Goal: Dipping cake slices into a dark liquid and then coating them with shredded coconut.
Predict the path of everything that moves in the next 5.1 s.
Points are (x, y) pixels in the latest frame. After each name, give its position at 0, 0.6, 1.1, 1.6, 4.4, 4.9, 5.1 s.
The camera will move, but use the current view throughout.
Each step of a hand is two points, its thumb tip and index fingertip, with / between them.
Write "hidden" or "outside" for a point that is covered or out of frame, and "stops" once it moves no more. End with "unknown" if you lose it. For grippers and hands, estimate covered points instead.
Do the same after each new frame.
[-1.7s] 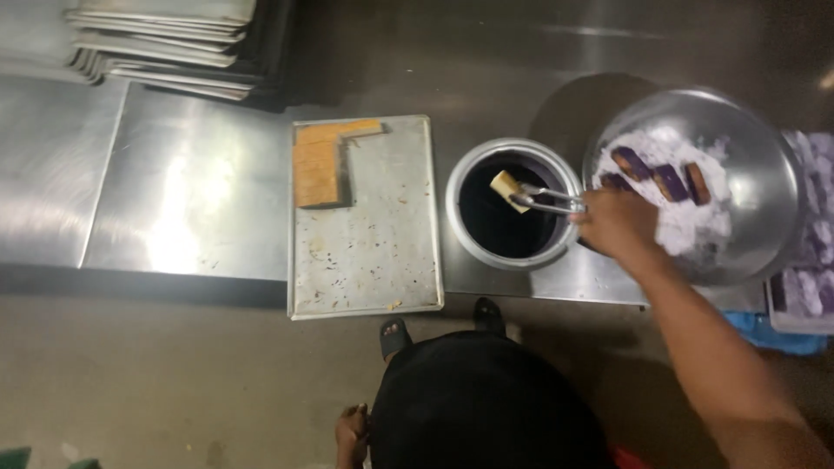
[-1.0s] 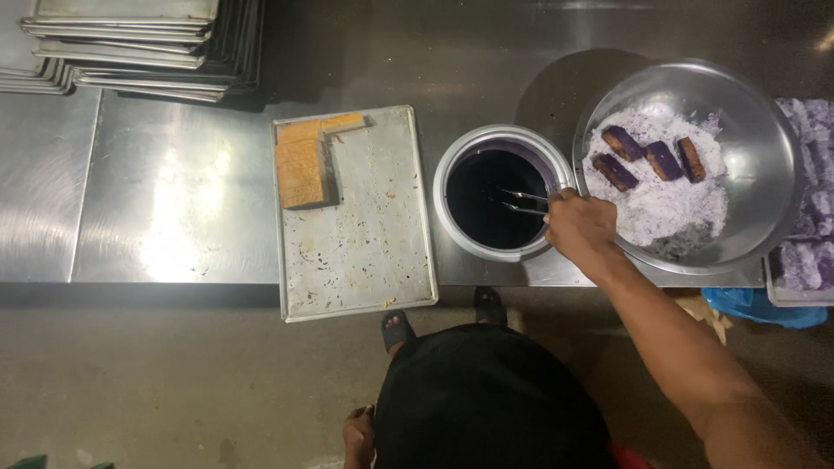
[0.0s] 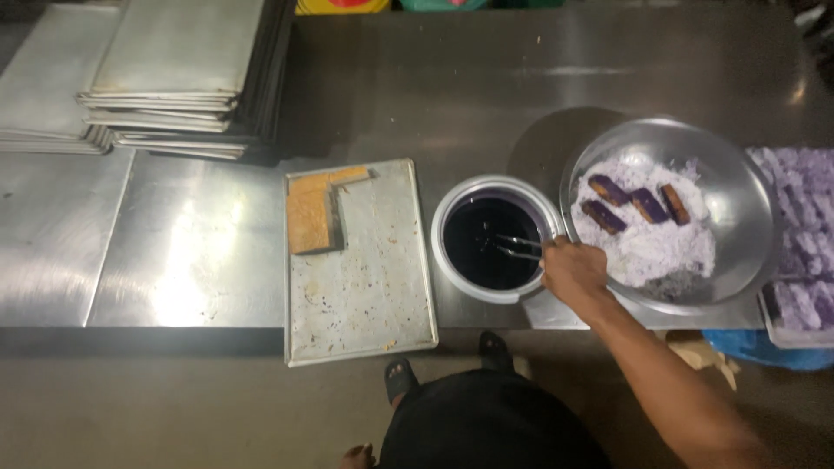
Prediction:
metal tongs: (519, 248) (524, 247) (533, 249) (537, 252) (501, 188) (532, 244) (527, 244)
cake slice: hidden (485, 230) (495, 216) (498, 221) (622, 252) stops
cake slice: (349, 175) (349, 175) (349, 175) (349, 175) (452, 190) (499, 241) (498, 244)
right hand: (543, 265)/(551, 260) (546, 266)/(552, 248) (553, 276)/(563, 257) (554, 280)/(567, 260) (526, 203)/(534, 182) (552, 261)/(562, 252) (548, 259)/(558, 251)

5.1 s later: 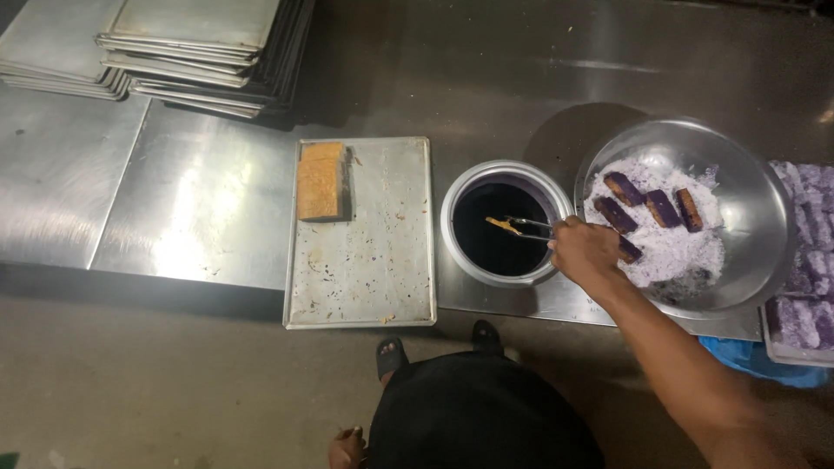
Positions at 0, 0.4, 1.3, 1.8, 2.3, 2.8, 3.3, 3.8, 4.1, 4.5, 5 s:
metal tongs: (532, 229) (530, 228) (531, 231) (530, 232) (540, 234) (542, 239) (555, 243) (549, 258) (683, 250) (705, 244) (367, 202)
cake slice: (503, 225) hidden hidden hidden (499, 209) (504, 204) (518, 214) (511, 231) (647, 204) (667, 217) hidden
left hand: (358, 424)/(360, 431) (357, 427)/(359, 434) (361, 423)/(362, 429) (362, 425)/(362, 431) (360, 421)/(357, 426) (361, 414)/(356, 420) (363, 413)/(360, 418) (363, 411)/(359, 418) (365, 409)/(362, 418) (361, 400)/(358, 406) (338, 434)/(341, 438)
right hand: (550, 246)/(561, 239) (550, 244)/(559, 238) (555, 249)/(565, 242) (554, 249)/(563, 241) (555, 257)/(566, 240) (558, 266)/(568, 247) (572, 271)/(586, 252) (567, 286)/(580, 265) (690, 284)/(716, 284) (714, 281)/(747, 268) (397, 214)/(398, 196)

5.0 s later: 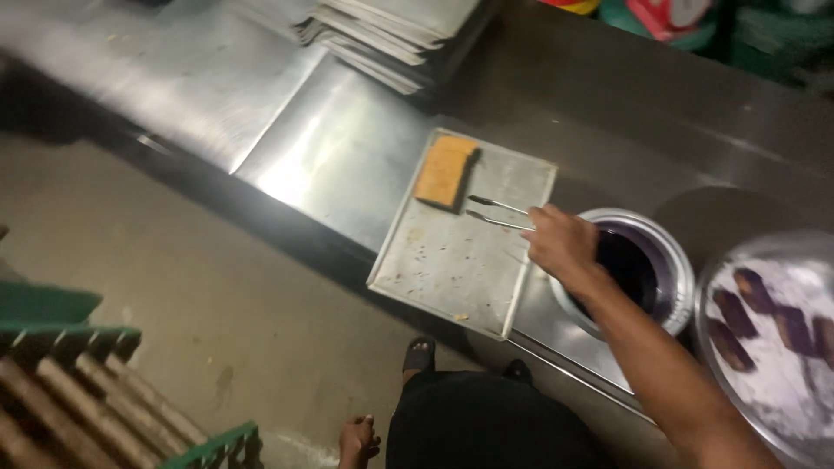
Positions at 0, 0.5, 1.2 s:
metal tongs: (502, 214) (448, 200) (451, 200)
left hand: (373, 414)/(372, 419) (378, 436)/(379, 445) (374, 427)/(375, 433)
right hand: (527, 235)/(534, 219) (476, 214)/(478, 204) (477, 206)/(479, 199)

